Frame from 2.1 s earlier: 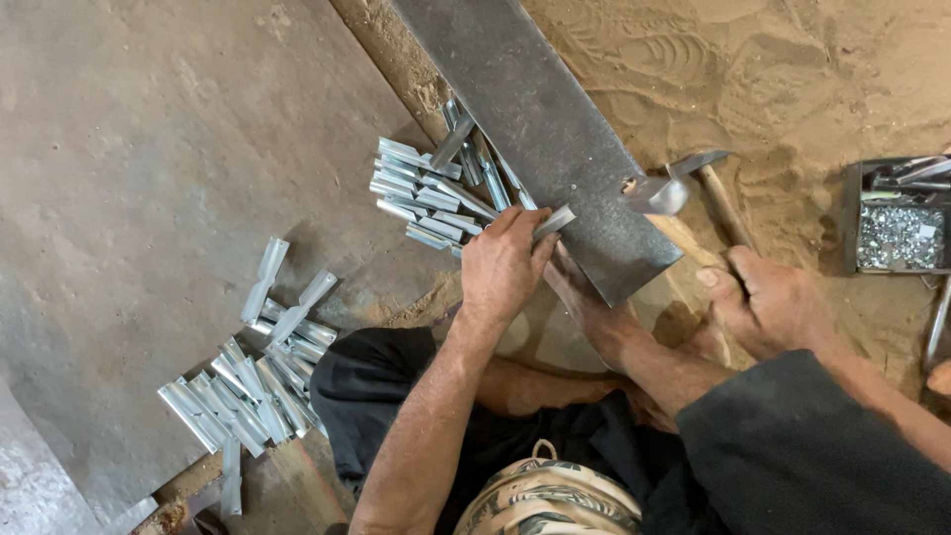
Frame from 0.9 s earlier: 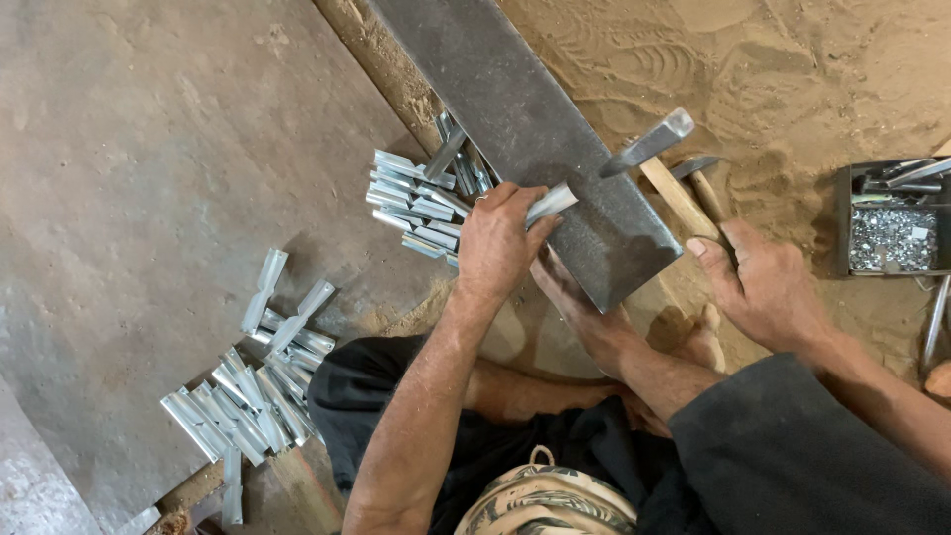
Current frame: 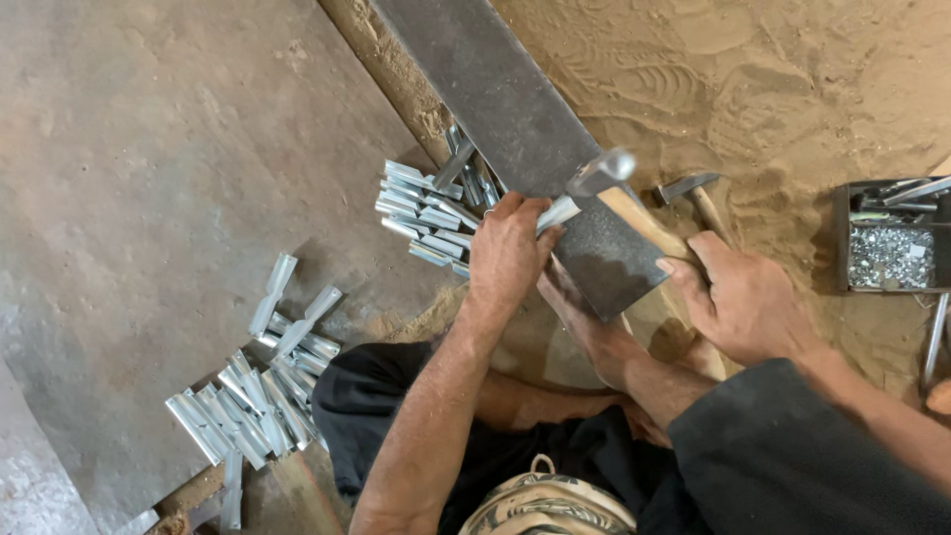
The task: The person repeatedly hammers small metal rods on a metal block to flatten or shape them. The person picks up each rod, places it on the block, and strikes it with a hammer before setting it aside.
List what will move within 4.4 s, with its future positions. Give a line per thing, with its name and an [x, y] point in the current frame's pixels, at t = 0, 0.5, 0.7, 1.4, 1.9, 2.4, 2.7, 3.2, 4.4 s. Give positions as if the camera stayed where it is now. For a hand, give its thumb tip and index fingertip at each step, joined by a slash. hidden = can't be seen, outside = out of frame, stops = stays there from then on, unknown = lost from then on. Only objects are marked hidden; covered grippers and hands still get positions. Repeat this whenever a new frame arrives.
long wooden-handled hammer: [654, 232] [670, 223] [643, 234] [656, 242] [670, 292] [670, 292] [670, 292] [670, 292] [680, 271]
small silver metal rod piece: [539, 223] [542, 224] [543, 221] [502, 232] [282, 320] stops
small silver metal rod piece: [444, 262] [444, 262] [444, 262] [444, 262] [444, 262] [450, 260] [401, 245] [511, 246] [530, 244]
left hand: [558, 232]/[544, 204] [558, 233]/[546, 207] [558, 233]/[543, 207] [505, 241]/[482, 209] [334, 286]/[320, 278] [438, 271]/[437, 266] [406, 244]/[389, 228] [511, 222]/[519, 203] [554, 251]/[545, 228]
right hand: [669, 270]/[690, 266] [672, 264]/[693, 258] [664, 272]/[685, 272] [654, 263]/[667, 297] [860, 223]/[872, 216] [838, 255]/[850, 245] outside [820, 130]/[827, 147] [698, 304]/[729, 299]

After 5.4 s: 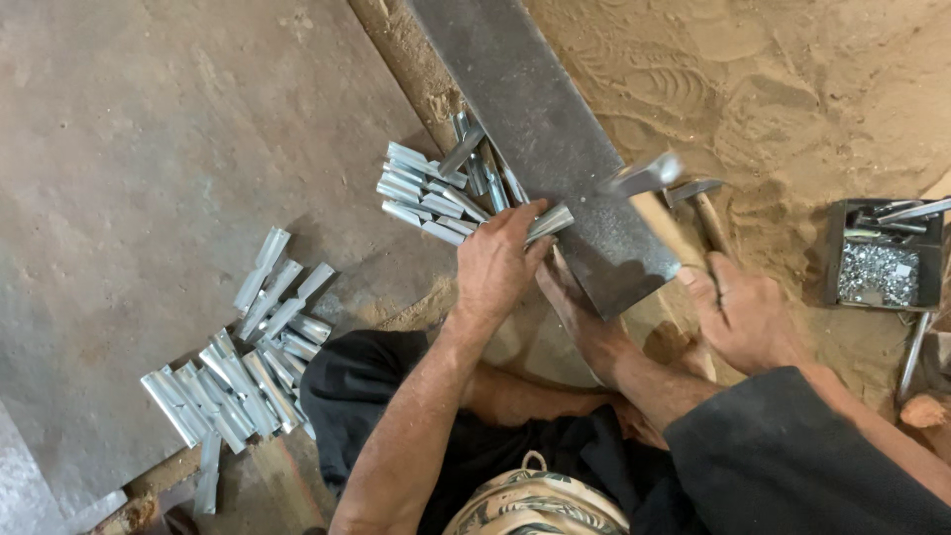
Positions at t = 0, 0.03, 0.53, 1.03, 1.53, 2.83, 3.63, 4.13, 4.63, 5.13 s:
long wooden-handled hammer: [673, 238] [684, 232] [686, 230] [675, 227] [675, 231] [677, 246] [671, 288] [671, 288] [671, 288] [679, 272]
small silver metal rod piece: [533, 230] [534, 227] [547, 213] [549, 214] [549, 215] [529, 217] [495, 195] [491, 190] [508, 213] [535, 242]
left hand: [551, 241]/[541, 207] [551, 238]/[539, 205] [562, 228]/[555, 196] [564, 227]/[555, 196] [563, 229]/[553, 199] [545, 218]/[525, 185] [507, 234]/[501, 182] [503, 192]/[505, 175] [532, 219]/[517, 187] [552, 252]/[544, 227]
right hand: [686, 276]/[706, 289] [695, 272]/[712, 282] [702, 272]/[718, 286] [686, 273]/[705, 278] [678, 275]/[700, 288] [675, 278]/[676, 298] [650, 179]/[639, 192] [592, 182]/[585, 182] [576, 180]/[574, 176] [690, 313]/[717, 312]

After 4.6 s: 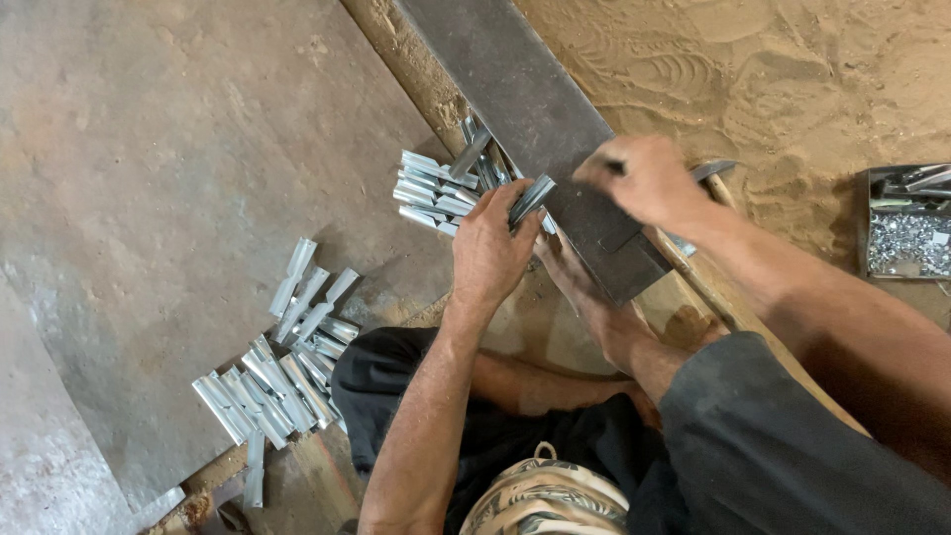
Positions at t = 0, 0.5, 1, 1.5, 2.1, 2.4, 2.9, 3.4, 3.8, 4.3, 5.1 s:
long wooden-handled hammer: [688, 273] [698, 257] [659, 249] [703, 220] [680, 217] [665, 223] [671, 235] [674, 216] [660, 257] [674, 285] [760, 177]
small silver metal rod piece: [519, 210] [547, 236] [549, 241] [530, 220] [549, 213] [550, 215] [554, 218] [541, 220] [293, 276] [290, 280] [277, 294]
left hand: [542, 214]/[526, 184] [565, 245]/[555, 221] [568, 249]/[556, 223] [555, 230]/[536, 206] [567, 225]/[556, 195] [567, 225]/[556, 198] [568, 230]/[555, 203] [540, 228]/[519, 203] [327, 253]/[318, 237] [461, 208]/[471, 195] [300, 289]/[286, 286]
right hand: [584, 172]/[583, 169] [713, 299]/[742, 295] [684, 284]/[708, 284] [720, 263]/[745, 270] [704, 261]/[725, 264] [689, 260]/[714, 265] [703, 251]/[710, 291] [682, 251]/[702, 262] [685, 273]/[720, 296] [752, 261]/[744, 262] [733, 232]/[757, 233]

